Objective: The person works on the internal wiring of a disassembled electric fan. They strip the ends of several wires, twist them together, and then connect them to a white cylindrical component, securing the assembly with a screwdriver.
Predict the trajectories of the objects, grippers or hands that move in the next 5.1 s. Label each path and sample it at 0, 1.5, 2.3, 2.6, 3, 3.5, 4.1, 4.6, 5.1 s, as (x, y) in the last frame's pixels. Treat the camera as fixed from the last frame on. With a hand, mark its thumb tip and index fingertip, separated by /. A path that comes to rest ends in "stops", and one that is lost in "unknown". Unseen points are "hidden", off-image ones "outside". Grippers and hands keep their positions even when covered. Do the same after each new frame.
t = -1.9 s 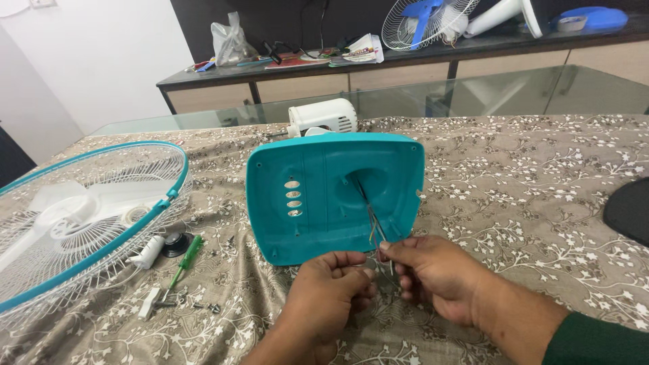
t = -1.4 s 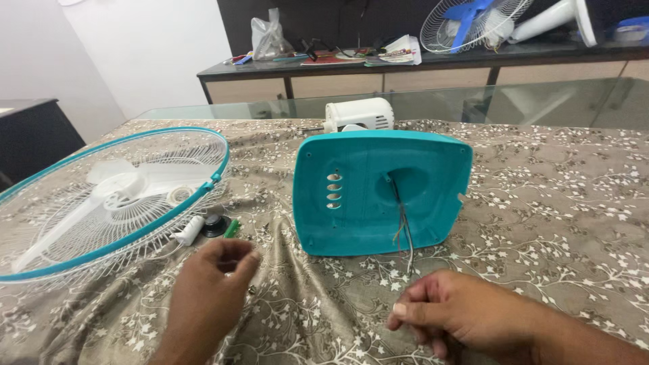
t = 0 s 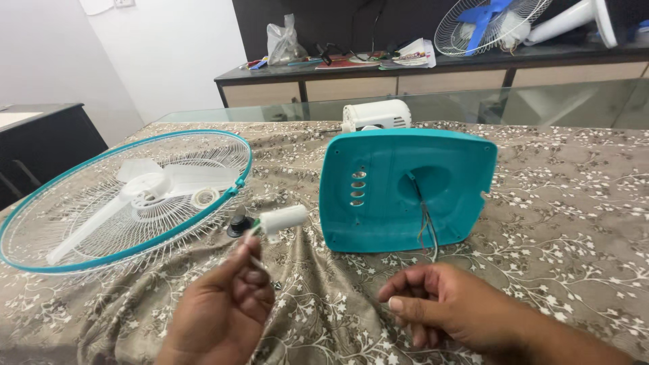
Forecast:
white cylindrical capacitor with leads: (283, 219) hidden (409, 329) (412, 323) (419, 327) (403, 338) (387, 287) (383, 266) (323, 241)
left hand: (247, 246)/(261, 235) (414, 275)/(405, 277) (419, 255)/(422, 274) (421, 249)/(422, 269) (431, 254)/(440, 271) (436, 263)/(444, 278) (451, 231)/(448, 244) (440, 218)/(443, 229) (332, 167)/(326, 177)
right hand: (388, 303)/(383, 298) (435, 284)/(434, 281) (463, 258)/(454, 244) (465, 255)/(458, 229) (457, 251)/(455, 251) (478, 240)/(477, 243) (470, 223)/(465, 234) (463, 233)/(455, 217) (505, 183)/(519, 162)

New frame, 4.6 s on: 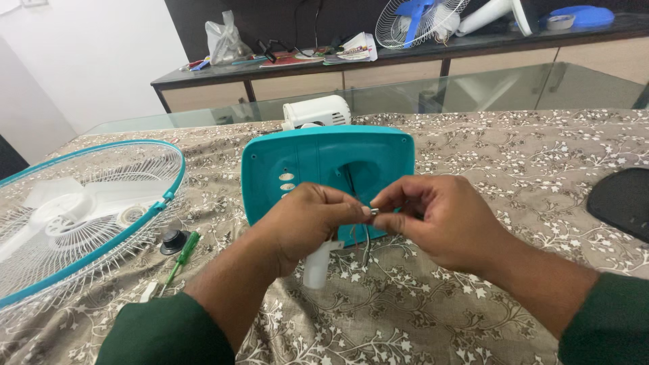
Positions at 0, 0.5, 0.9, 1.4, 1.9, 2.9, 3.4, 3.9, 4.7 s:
white cylindrical capacitor with leads: (317, 266) (253, 248) (222, 259) (229, 255) (256, 308) (307, 264) (319, 280) (314, 298) (321, 304)
left hand: (362, 213)/(368, 222) (248, 172)/(247, 183) (252, 197)/(239, 190) (259, 198)/(239, 186) (272, 235)/(277, 243) (352, 198)/(357, 216) (362, 215)/(366, 229) (361, 236)/(361, 253) (372, 242)/(373, 257)
right hand: (384, 224)/(378, 209) (422, 172)/(434, 150) (394, 177)/(398, 169) (396, 173)/(397, 162) (420, 212)/(421, 205) (384, 183)/(383, 196) (369, 210)/(372, 227) (416, 187)/(424, 247) (385, 232)/(384, 251)

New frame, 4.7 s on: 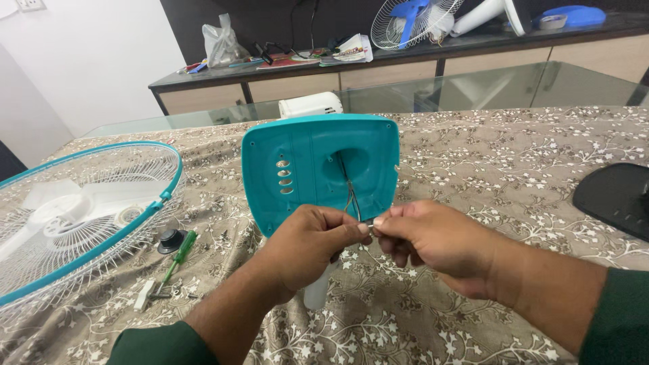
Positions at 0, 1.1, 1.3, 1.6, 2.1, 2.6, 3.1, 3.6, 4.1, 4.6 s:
white cylindrical capacitor with leads: (316, 291) (322, 288) (312, 288) (319, 290) (319, 290) (325, 285) (360, 291) (356, 297) (354, 301) (356, 304)
right hand: (378, 221)/(377, 239) (388, 218)/(393, 223) (409, 199)/(414, 204) (378, 244)/(377, 212) (380, 237)/(381, 226) (382, 227)/(386, 219) (382, 224)/(385, 220) (386, 222)/(374, 229) (386, 225)/(380, 235) (382, 234)/(375, 225)

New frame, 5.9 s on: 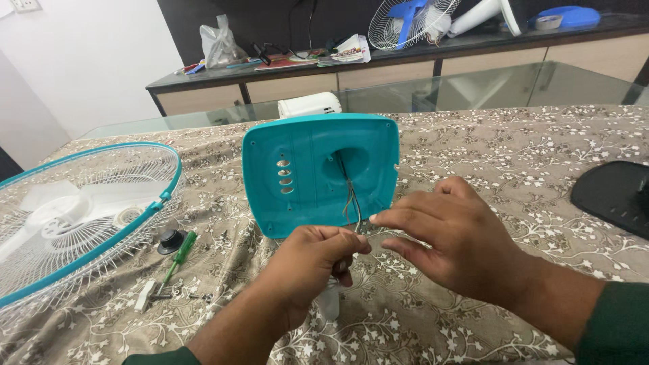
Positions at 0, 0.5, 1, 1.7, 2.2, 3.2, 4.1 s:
white cylindrical capacitor with leads: (329, 302) (328, 307) (307, 311) (316, 318) (323, 323) (320, 320) (316, 311)
left hand: (358, 242)/(367, 255) (367, 242)/(372, 256) (354, 243)/(361, 255) (376, 258)/(372, 256) (358, 248)/(366, 257) (362, 249)/(370, 260) (362, 242)/(367, 253)
right hand: (385, 252)/(380, 227) (381, 248)/(384, 240) (378, 258)/(370, 225) (387, 249)/(387, 257) (388, 259)/(377, 238) (390, 267)/(380, 240) (387, 253)/(380, 229)

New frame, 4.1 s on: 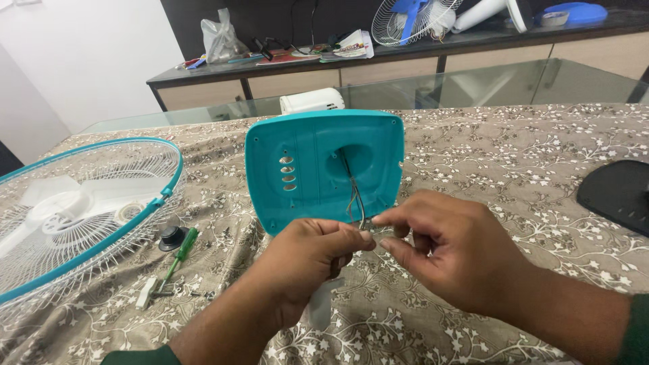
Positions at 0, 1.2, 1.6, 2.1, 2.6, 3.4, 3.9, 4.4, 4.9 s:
left hand: (365, 237)/(370, 248) (363, 243)/(357, 258) (361, 259)/(354, 260) (327, 251)/(323, 255) (325, 245)/(320, 253) (362, 227)/(359, 227) (374, 224)/(372, 222) (371, 239)/(376, 230) (376, 237)/(375, 230)
right hand: (390, 248)/(383, 225) (388, 260)/(384, 240) (373, 250)/(373, 266) (361, 253)/(378, 248) (366, 226)/(378, 239) (385, 228)/(387, 228) (390, 232)/(392, 224) (397, 229)/(389, 226) (393, 231)/(382, 230)

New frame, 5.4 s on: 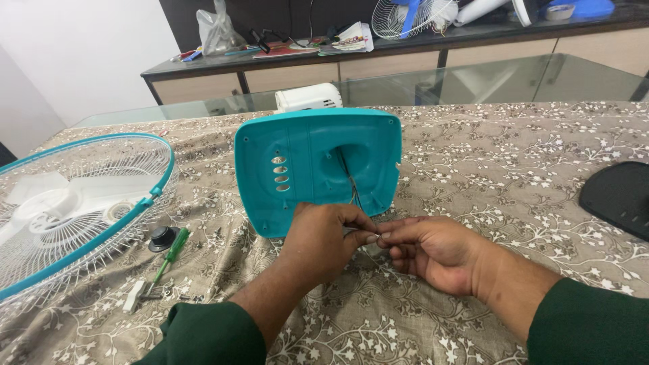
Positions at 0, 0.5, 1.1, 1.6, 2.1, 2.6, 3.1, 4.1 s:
left hand: (372, 240)/(371, 233) (371, 238)/(374, 226) (372, 236)/(371, 233) (367, 235)/(364, 234) stops

